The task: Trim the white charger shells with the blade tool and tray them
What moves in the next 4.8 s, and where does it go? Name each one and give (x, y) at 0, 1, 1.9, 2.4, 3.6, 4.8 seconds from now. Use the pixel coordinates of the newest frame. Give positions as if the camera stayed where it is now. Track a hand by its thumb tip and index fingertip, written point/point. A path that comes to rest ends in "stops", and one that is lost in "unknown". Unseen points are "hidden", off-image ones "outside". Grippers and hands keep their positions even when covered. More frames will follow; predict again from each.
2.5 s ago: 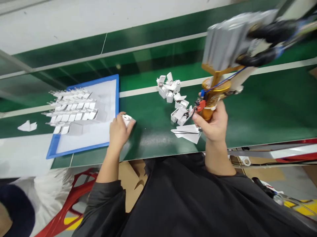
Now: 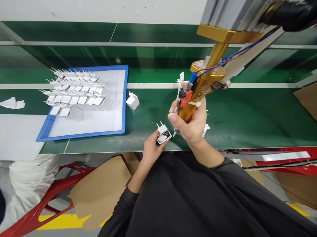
gold pneumatic dispenser tool: (198, 91) (191, 94) (189, 96) (192, 94) (213, 91) (219, 96)
white charger shell: (163, 136) (167, 140) (170, 142) (171, 140) (148, 136) (141, 110)
left hand: (168, 140)/(163, 131) (170, 143)/(165, 134) (175, 142)/(169, 137) (179, 142)/(169, 136) (150, 135)/(148, 130) (144, 115)/(137, 106)
right hand: (171, 116)/(182, 97) (168, 117)/(177, 104) (163, 120)/(174, 102) (169, 118)/(175, 105) (192, 110)/(202, 92) (198, 113)/(209, 97)

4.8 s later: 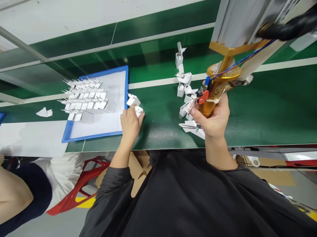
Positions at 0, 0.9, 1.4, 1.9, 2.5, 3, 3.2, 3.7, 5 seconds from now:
gold pneumatic dispenser tool: (214, 93) (212, 100) (227, 100) (212, 100) (175, 102) (175, 96) (176, 96) (176, 96) (171, 100)
white charger shell: (139, 111) (135, 104) stops
white charger shell: hidden (167, 54) (163, 74) (155, 134) (159, 138) (161, 143) (162, 143) (162, 143) (167, 142)
left hand: (145, 115)/(137, 107) (168, 63)/(160, 51) (161, 84)/(161, 73) (161, 141)/(156, 126) (166, 140)/(161, 134) (167, 145)/(164, 137) (167, 145)/(165, 138) (167, 145)/(164, 137) (178, 142)/(169, 137)
right hand: (191, 113)/(203, 94) (197, 110)/(202, 104) (203, 115)/(213, 105) unknown

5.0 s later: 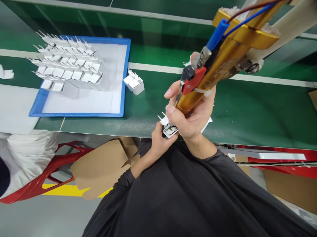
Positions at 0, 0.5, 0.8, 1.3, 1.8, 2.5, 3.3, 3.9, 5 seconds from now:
gold pneumatic dispenser tool: (214, 71) (220, 73) (224, 76) (229, 74) (230, 74) (231, 75) (225, 91) (231, 92) (215, 69)
white charger shell: (169, 129) (158, 123) (151, 126) (151, 123) (153, 127) (145, 92) (141, 89) stops
white charger shell: hidden hidden hidden hidden hidden hidden (175, 42) (171, 93) (168, 125)
left hand: (177, 132)/(168, 126) (163, 128)/(157, 122) (155, 132)/(150, 124) (152, 125)/(153, 115) (158, 128)/(155, 120) (149, 98)/(142, 89) (179, 53)/(174, 31) (171, 104)/(173, 78) (172, 130)/(167, 119)
right hand: (172, 107)/(186, 90) (183, 107)/(198, 89) (191, 104)/(212, 82) (192, 98)/(213, 79) (196, 96)/(213, 81) (196, 99)/(217, 82) (206, 103)/(213, 94) (208, 104)/(219, 93) (178, 99)/(189, 89)

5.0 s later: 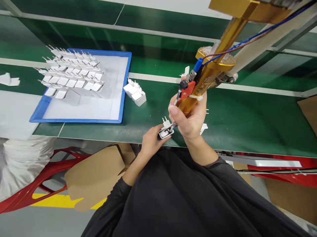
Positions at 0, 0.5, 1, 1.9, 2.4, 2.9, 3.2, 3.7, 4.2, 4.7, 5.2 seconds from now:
gold pneumatic dispenser tool: (202, 84) (204, 83) (200, 89) (200, 87) (195, 87) (200, 90) (199, 90) (244, 98) (251, 75) stops
black tweezers: (189, 125) (189, 125) (189, 125) (189, 125) (189, 125) (189, 125) (189, 125) (189, 125) (189, 125) (199, 125) (198, 137)
left hand: (170, 136)/(165, 126) (169, 136)/(167, 125) (165, 139)/(163, 128) (166, 138)/(162, 129) (172, 138)/(167, 131) (176, 137)/(167, 130) (177, 137)/(169, 128) (170, 135)/(167, 130) (174, 131)/(171, 128) (175, 131)/(170, 128) (174, 131)/(167, 126)
right hand: (171, 109)/(182, 99) (175, 109)/(184, 98) (161, 112)/(178, 97) (157, 113)/(175, 95) (158, 114)/(176, 94) (168, 112)/(177, 90) (174, 122)/(180, 86) (218, 110)/(232, 93) (215, 121)/(219, 114) (196, 130)/(196, 124) (186, 141)/(184, 134)

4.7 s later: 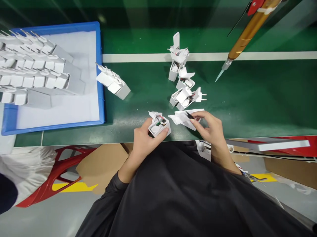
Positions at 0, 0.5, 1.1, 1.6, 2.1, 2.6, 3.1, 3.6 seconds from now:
gold pneumatic dispenser tool: (260, 18) (260, 18) (260, 18) (260, 18) (260, 18) (260, 18) (260, 18) (263, 59)
white charger shell: (159, 126) (159, 126) (160, 126) (159, 126) (158, 128) (137, 130) (137, 127) (138, 131)
black tweezers: (193, 118) (189, 143) (172, 143) (172, 148) (191, 151) (199, 126) (181, 115) (181, 115)
left hand: (165, 129)/(160, 124) (164, 128)/(156, 123) (166, 130)/(156, 124) (166, 130)/(156, 123) (163, 134)/(159, 123) (143, 134)/(139, 126) (140, 128)/(136, 117) (140, 135)/(139, 119)
right hand: (191, 123)/(190, 117) (176, 144)/(172, 138) (168, 143)/(161, 142) (166, 146)/(163, 146) (180, 151)/(175, 149) (196, 126)/(192, 124) (234, 111)/(238, 102) (241, 83)/(255, 66)

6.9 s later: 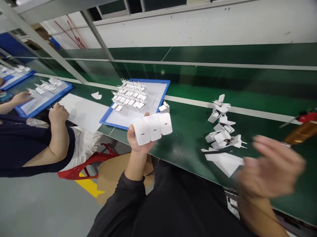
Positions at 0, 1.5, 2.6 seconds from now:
white charger shell: (165, 124) (134, 112) (129, 109)
white charger shell: (154, 127) hidden (123, 108)
white charger shell: (142, 131) hidden (118, 106)
left hand: (129, 123)/(149, 113) (140, 117)/(125, 102) (157, 110)/(150, 99)
right hand: (222, 152)/(230, 139) (210, 157)/(206, 156) unknown

